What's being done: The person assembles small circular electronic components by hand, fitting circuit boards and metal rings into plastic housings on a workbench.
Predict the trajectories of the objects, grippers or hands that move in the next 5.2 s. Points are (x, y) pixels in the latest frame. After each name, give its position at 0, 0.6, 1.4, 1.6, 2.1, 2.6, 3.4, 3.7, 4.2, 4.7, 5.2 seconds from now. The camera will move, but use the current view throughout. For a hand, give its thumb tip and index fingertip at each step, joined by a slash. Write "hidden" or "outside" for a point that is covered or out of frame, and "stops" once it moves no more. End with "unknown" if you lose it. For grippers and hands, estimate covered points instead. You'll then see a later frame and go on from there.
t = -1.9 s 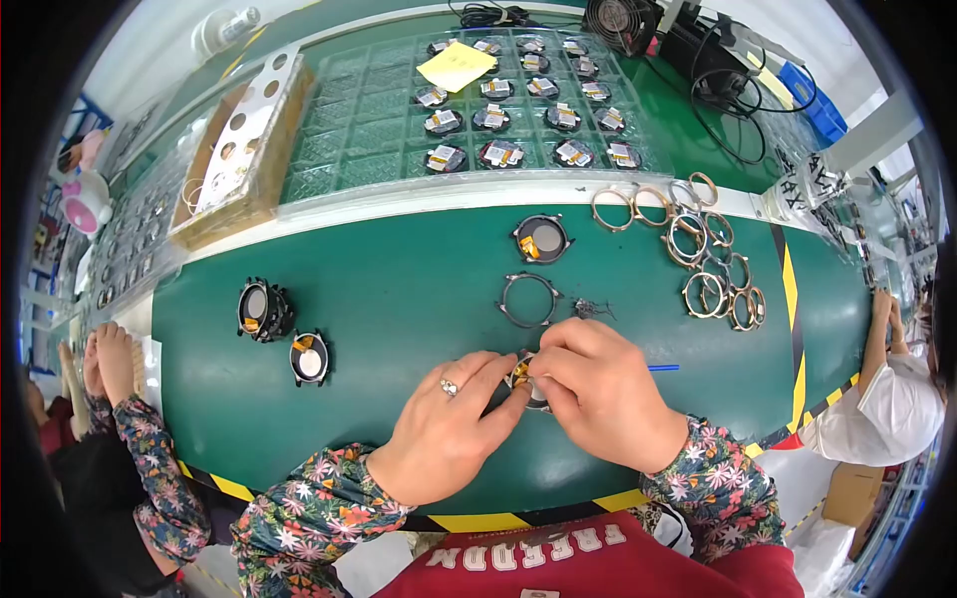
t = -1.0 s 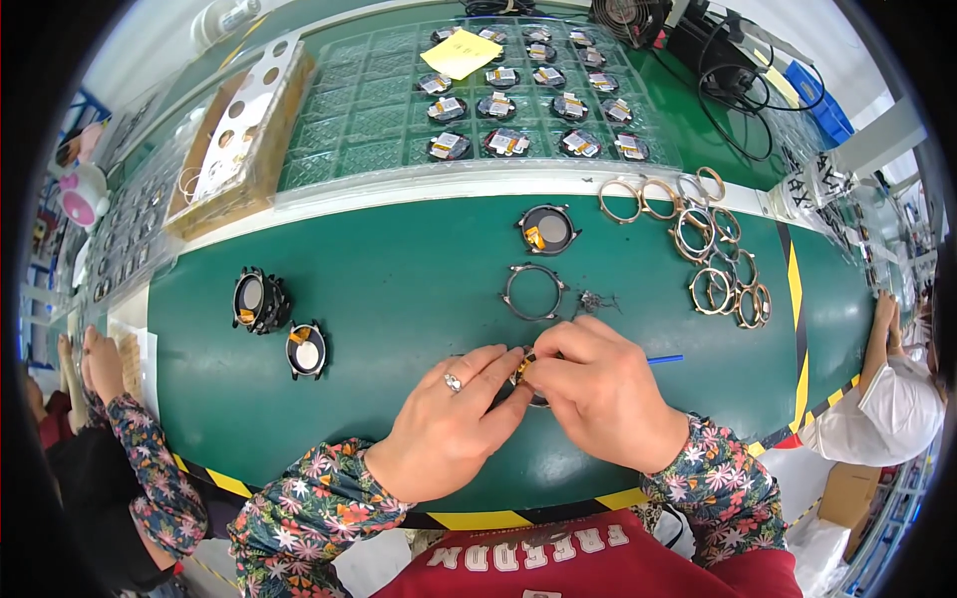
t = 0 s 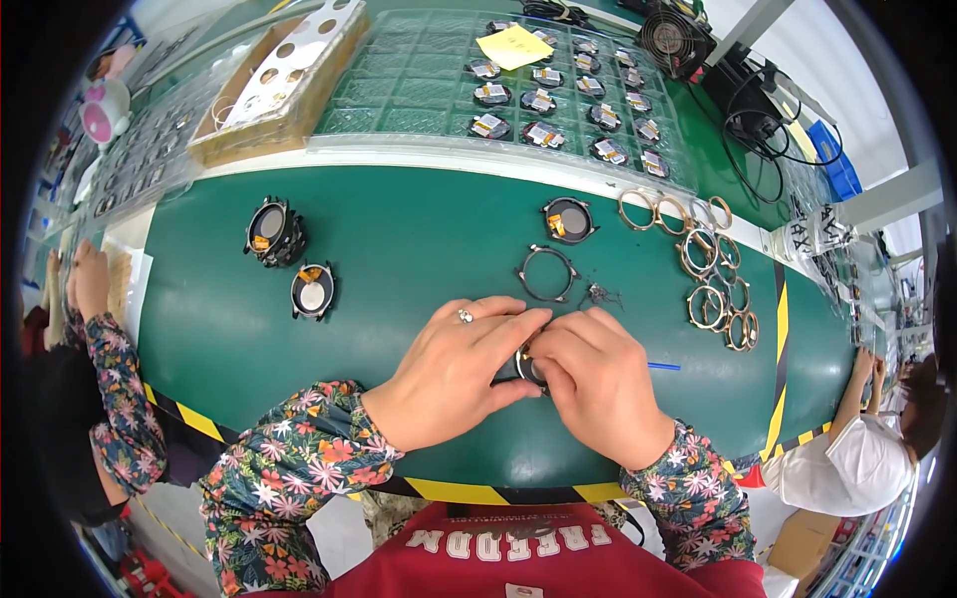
left hand: (533, 394)/(554, 314) (530, 390)/(547, 321) (529, 390)/(546, 322) (528, 391)/(547, 321) (528, 389)/(548, 317) (527, 389)/(546, 319) (528, 392)/(546, 320) (527, 391)/(546, 317) (536, 400)/(559, 307) (537, 393)/(561, 292) (537, 395)/(563, 292)

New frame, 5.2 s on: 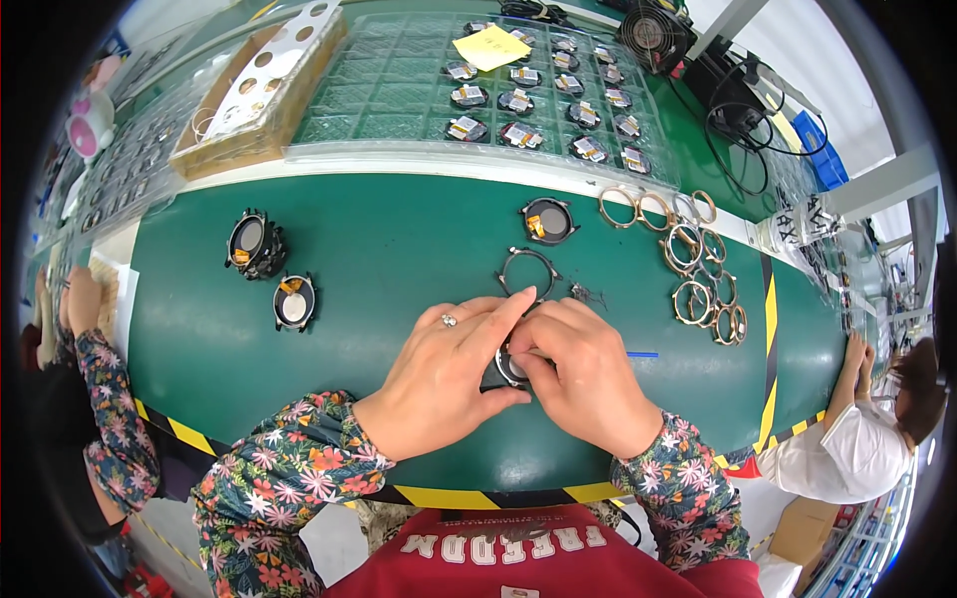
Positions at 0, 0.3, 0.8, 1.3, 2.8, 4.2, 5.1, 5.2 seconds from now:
round watch case with silver rim and orange flex cable: (516, 363) (516, 360) (515, 363) (516, 363) (489, 362) (511, 366) stops
thin scraping tool with blue end: (589, 354) (589, 354) (587, 357) (588, 355) (562, 351) (561, 368) (616, 310) (619, 309)
left hand: (523, 398)/(545, 294) (519, 393)/(540, 286) (524, 398)/(545, 292) (525, 398)/(546, 292) (490, 392)/(513, 276) (500, 394)/(542, 290) (488, 398)/(510, 346) (489, 399)/(513, 345)
right hand: (537, 354)/(534, 349) (536, 361)/(536, 355) (536, 358)/(534, 354) (537, 357)/(535, 353) (502, 384)/(496, 367) (528, 366)/(519, 363) (594, 297)/(598, 290) (598, 294)/(600, 284)

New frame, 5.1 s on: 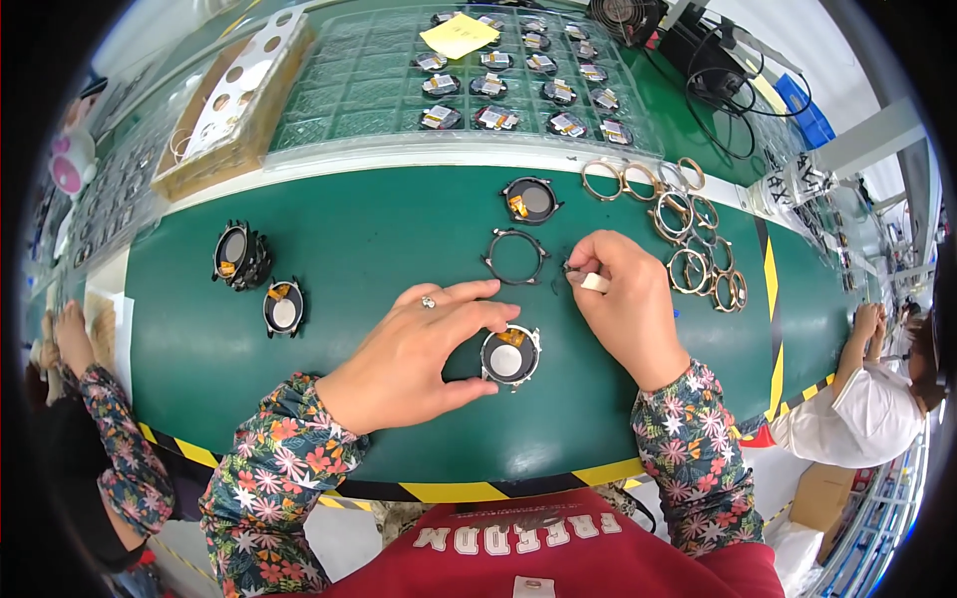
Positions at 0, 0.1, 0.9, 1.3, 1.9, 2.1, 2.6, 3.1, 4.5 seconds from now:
thin scraping tool with blue end: (610, 287) (613, 286) (579, 353) stops
left hand: (487, 388)/(504, 333) (489, 389)/(507, 332) (499, 394)/(522, 279) (500, 395)/(524, 279) (499, 394)/(518, 282) (499, 395)/(520, 285) (497, 395)/(519, 288) stops
right hand: (587, 276)/(589, 269) (590, 273)/(591, 262) (524, 354)/(521, 344) (521, 354)/(516, 347) (524, 359)/(516, 357) (529, 354)/(520, 350) (526, 353)/(517, 349) (526, 362)/(517, 359) (530, 373)/(524, 369)

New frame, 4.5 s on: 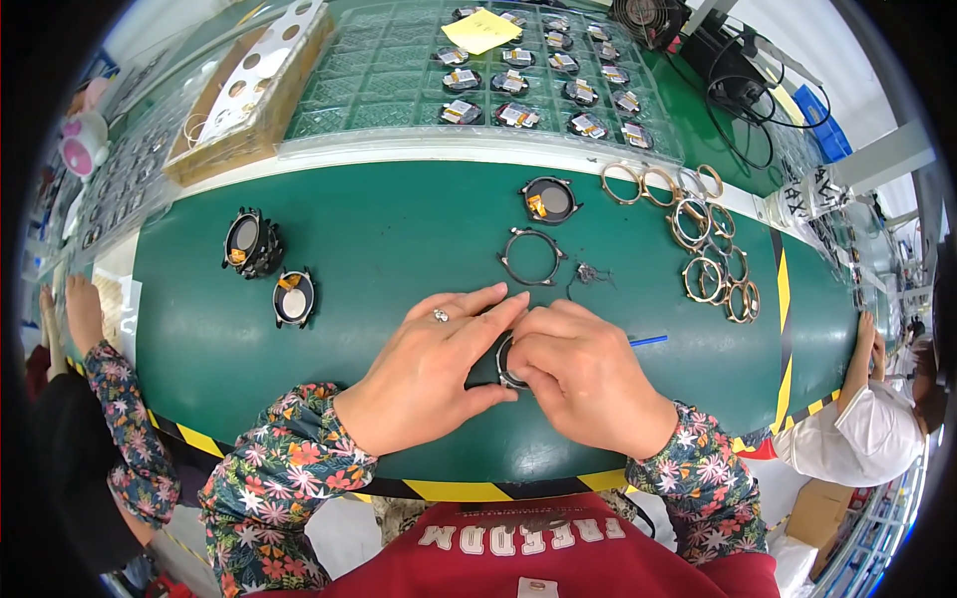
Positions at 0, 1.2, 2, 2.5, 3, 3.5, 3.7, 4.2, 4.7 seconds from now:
round watch case with silver rim and orange flex cable: (517, 360) (517, 363) (519, 351) (533, 351) (523, 341) (535, 347) (511, 353) (522, 361) (522, 361)
thin scraping tool with blue end: (595, 353) (595, 353) (596, 345) (641, 288) (641, 296) (653, 307) (564, 341) (592, 354) (592, 355)
left hand: (504, 396)/(532, 295) (499, 390)/(531, 295) (506, 383)/(530, 289) (514, 385)/(530, 314) (518, 371)/(519, 320) (529, 376)/(540, 316) (507, 383)/(514, 323) (520, 390)/(523, 338) (519, 389)/(520, 333)
right hand: (540, 374)/(535, 370) (538, 375)/(530, 370) (542, 347)/(533, 342) (606, 286)/(604, 274) (620, 277)/(600, 265) (627, 288)/(613, 269) (535, 337)/(530, 328) (550, 350)/(540, 342) (543, 351)/(536, 344)

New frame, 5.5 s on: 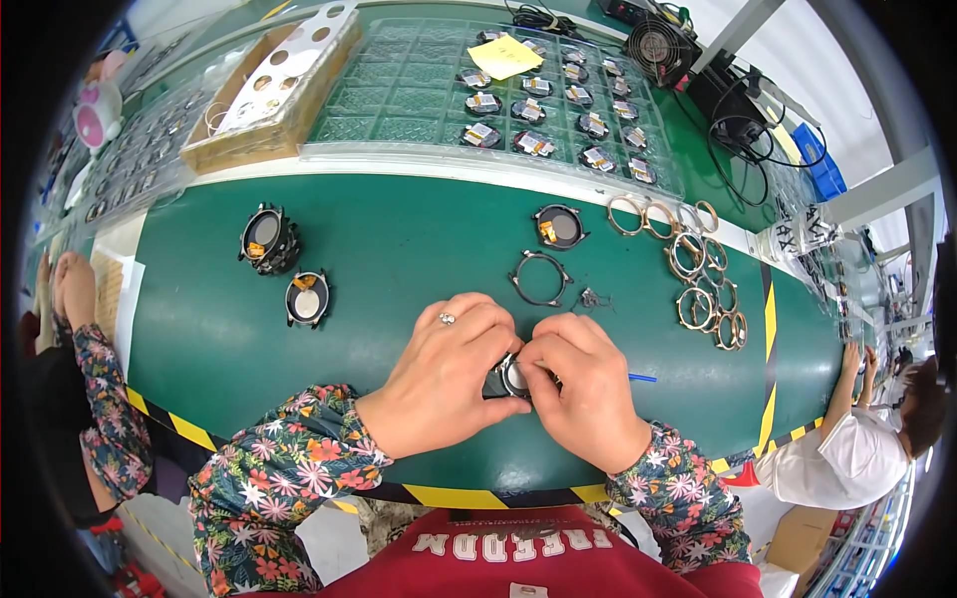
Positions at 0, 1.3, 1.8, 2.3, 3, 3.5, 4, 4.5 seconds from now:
right hand: (539, 365)/(537, 361) (541, 371)/(536, 368) (540, 376)/(537, 370) (541, 377)/(537, 374) (541, 377)/(536, 374) (539, 382)/(534, 378) stops

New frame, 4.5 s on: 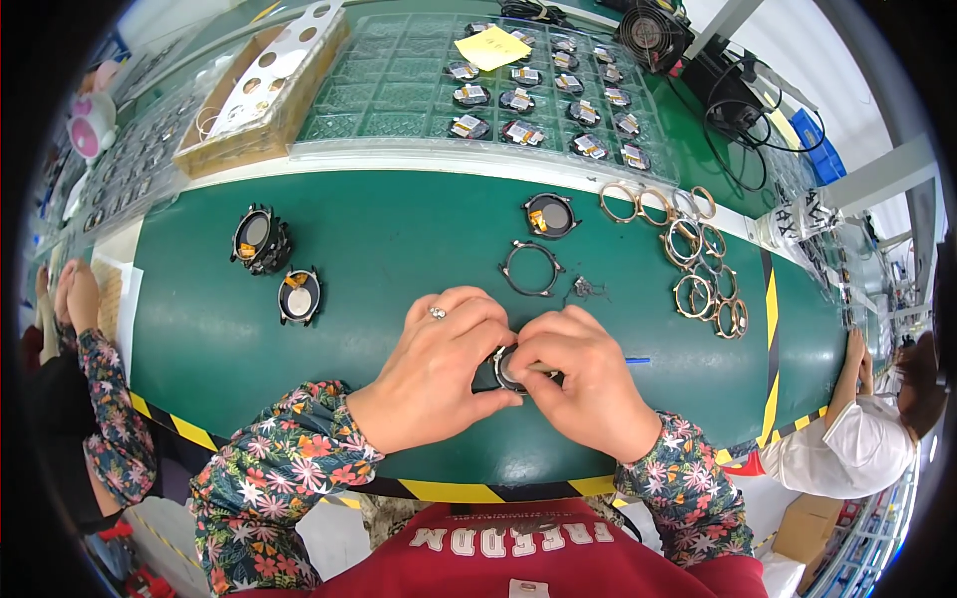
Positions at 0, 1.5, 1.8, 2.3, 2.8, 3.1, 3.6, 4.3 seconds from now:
thin scraping tool with blue end: (580, 368) (565, 371) (561, 368) (561, 371) (562, 379) (568, 383) (648, 321) (619, 308)
left hand: (510, 402)/(515, 348) (504, 400)/(524, 338) (504, 395)/(521, 336) (517, 389)/(519, 340) (511, 398)/(528, 342) (511, 401)/(533, 341) (511, 410)/(535, 342) (501, 396)/(522, 328)
right hand: (534, 378)/(528, 372) (529, 378)/(507, 364) (527, 382)/(503, 367) (527, 376)/(521, 363) (538, 390)/(535, 383) (545, 391)/(545, 387) (616, 309)/(610, 306) (597, 290)/(594, 279)

